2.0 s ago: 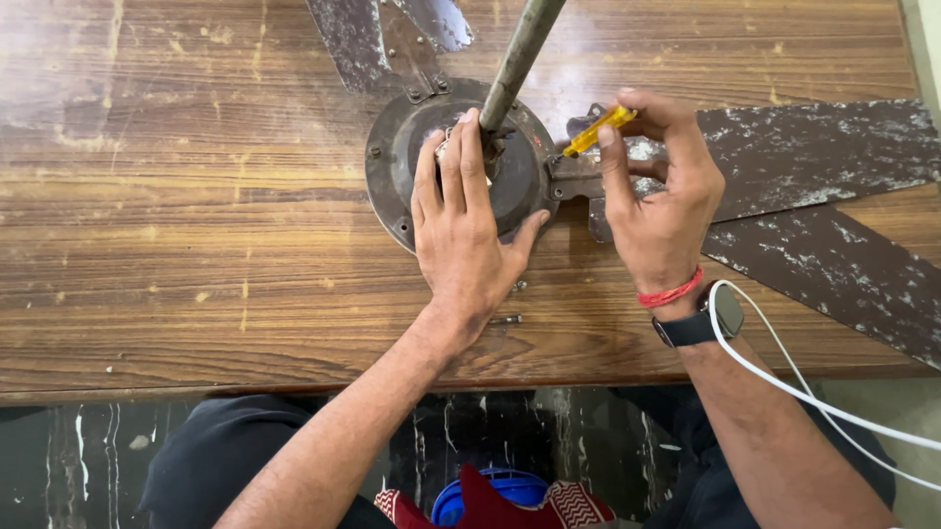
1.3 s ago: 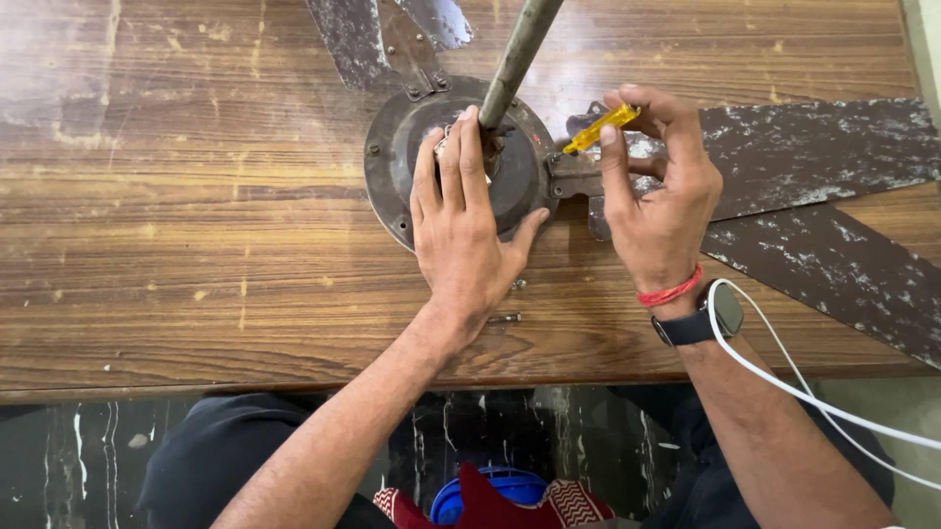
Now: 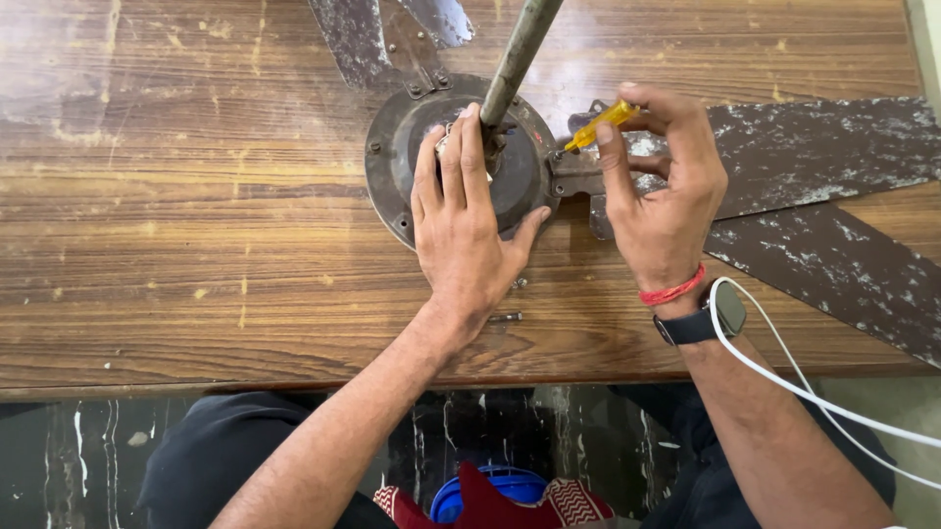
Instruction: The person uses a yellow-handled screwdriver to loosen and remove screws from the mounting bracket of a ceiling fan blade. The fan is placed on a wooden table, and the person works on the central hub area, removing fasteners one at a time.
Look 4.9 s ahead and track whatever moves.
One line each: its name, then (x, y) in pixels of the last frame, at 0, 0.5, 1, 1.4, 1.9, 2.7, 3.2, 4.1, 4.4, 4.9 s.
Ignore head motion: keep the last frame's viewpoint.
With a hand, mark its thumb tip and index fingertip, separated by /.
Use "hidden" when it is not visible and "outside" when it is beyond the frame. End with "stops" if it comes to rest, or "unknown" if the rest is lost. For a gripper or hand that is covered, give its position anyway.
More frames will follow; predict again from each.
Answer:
yellow-handled screwdriver: (597, 128) (601, 126) (602, 125) (602, 125) (603, 125) (599, 128) (598, 127) (602, 126) (603, 127) (623, 161)
right hand: (597, 127)/(620, 96) (606, 123)/(625, 97) (607, 120)/(629, 92) (607, 123)/(627, 94) (607, 123)/(626, 94) (599, 125)/(620, 92) (598, 125)/(620, 95) (604, 124)/(625, 98) (611, 124)/(628, 96) (596, 152)/(579, 140)

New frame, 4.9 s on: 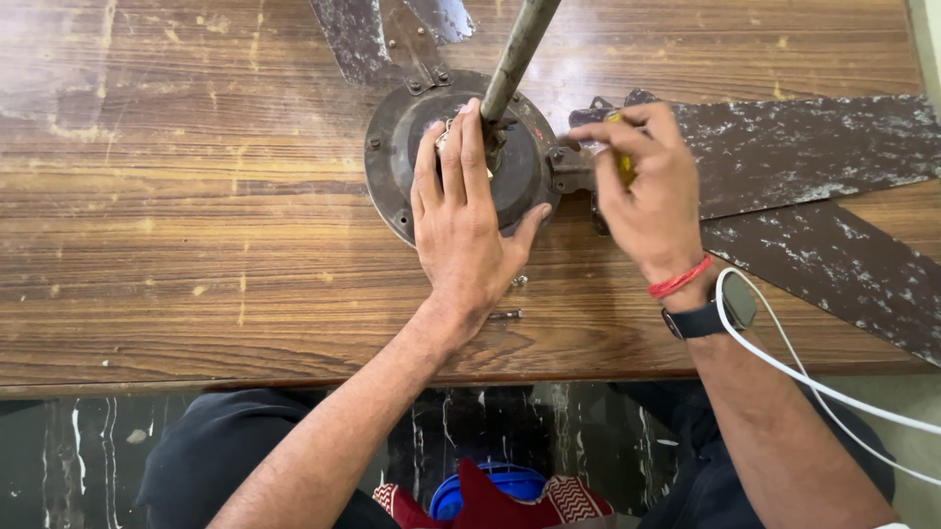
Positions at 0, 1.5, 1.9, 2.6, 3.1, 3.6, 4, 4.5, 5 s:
yellow-handled screwdriver: (623, 159) (613, 187) (593, 230) (578, 277) (585, 270) (616, 231) (634, 210) (631, 199) (631, 192)
ceiling fan motor with downrod: (460, 157) (461, 158) (464, 157) (466, 161) (466, 160) (464, 177) (472, 175) stops
worn brown fan blade: (784, 151) (784, 151) (784, 151) (784, 151) (784, 151) (784, 151) (797, 167) (790, 156) (790, 155)
small metal screw: (556, 154) (573, 169) (544, 221) (532, 276) (543, 277) stops
left hand: (542, 211)/(468, 113) (494, 176)/(431, 93) (494, 175)/(432, 95) (497, 174)/(435, 97) (498, 175)/(434, 96) (490, 139)/(460, 110) (511, 151)/(477, 117) (514, 152)/(490, 143) (508, 143)/(485, 130)
right hand: (596, 150)/(580, 137) (578, 177)/(580, 168) (553, 235)/(555, 221) (553, 291)/(538, 264) (553, 284)/(548, 253) (587, 224)/(584, 203) (602, 200)/(602, 173) (601, 188)/(600, 157) (611, 180)/(601, 156)

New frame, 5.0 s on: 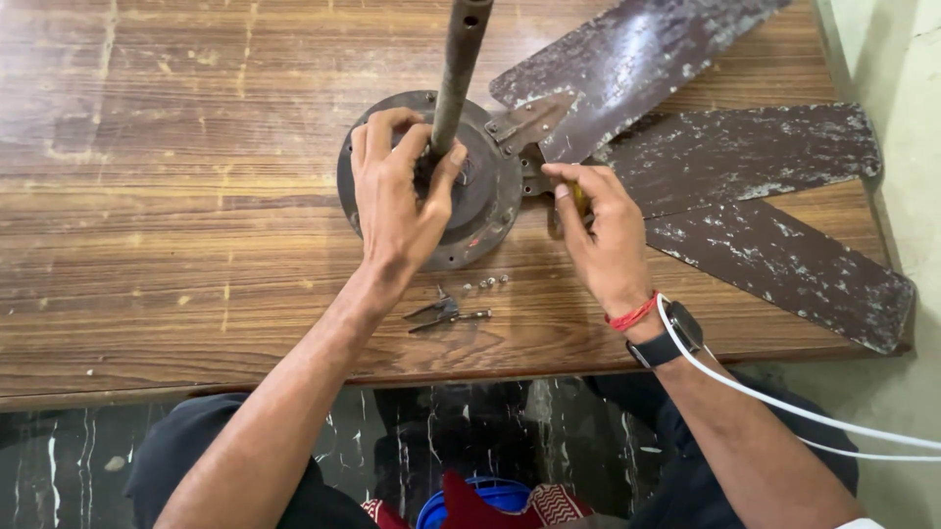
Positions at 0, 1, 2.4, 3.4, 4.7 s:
yellow-handled screwdriver: (578, 198) (589, 160) (547, 142) (531, 142) (527, 136)
left hand: (459, 155)/(438, 143) (473, 160)/(448, 139) (483, 187)/(447, 131) (483, 186)/(442, 127) (488, 196)/(442, 121)
right hand: (559, 188)/(548, 166) (584, 147)/(606, 121) (541, 134)/(539, 114) (532, 132)/(534, 99) (532, 130)/(540, 93)

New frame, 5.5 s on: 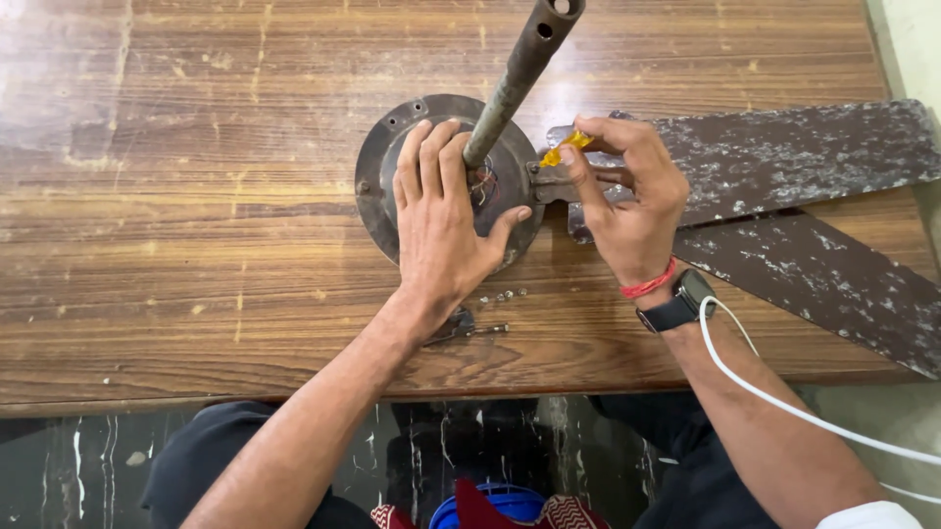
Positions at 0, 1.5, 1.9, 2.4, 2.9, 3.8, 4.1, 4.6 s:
right hand: (564, 151)/(582, 120) (575, 152)/(599, 112) (576, 150)/(603, 108) (576, 150)/(604, 109) (578, 149)/(597, 114) stops

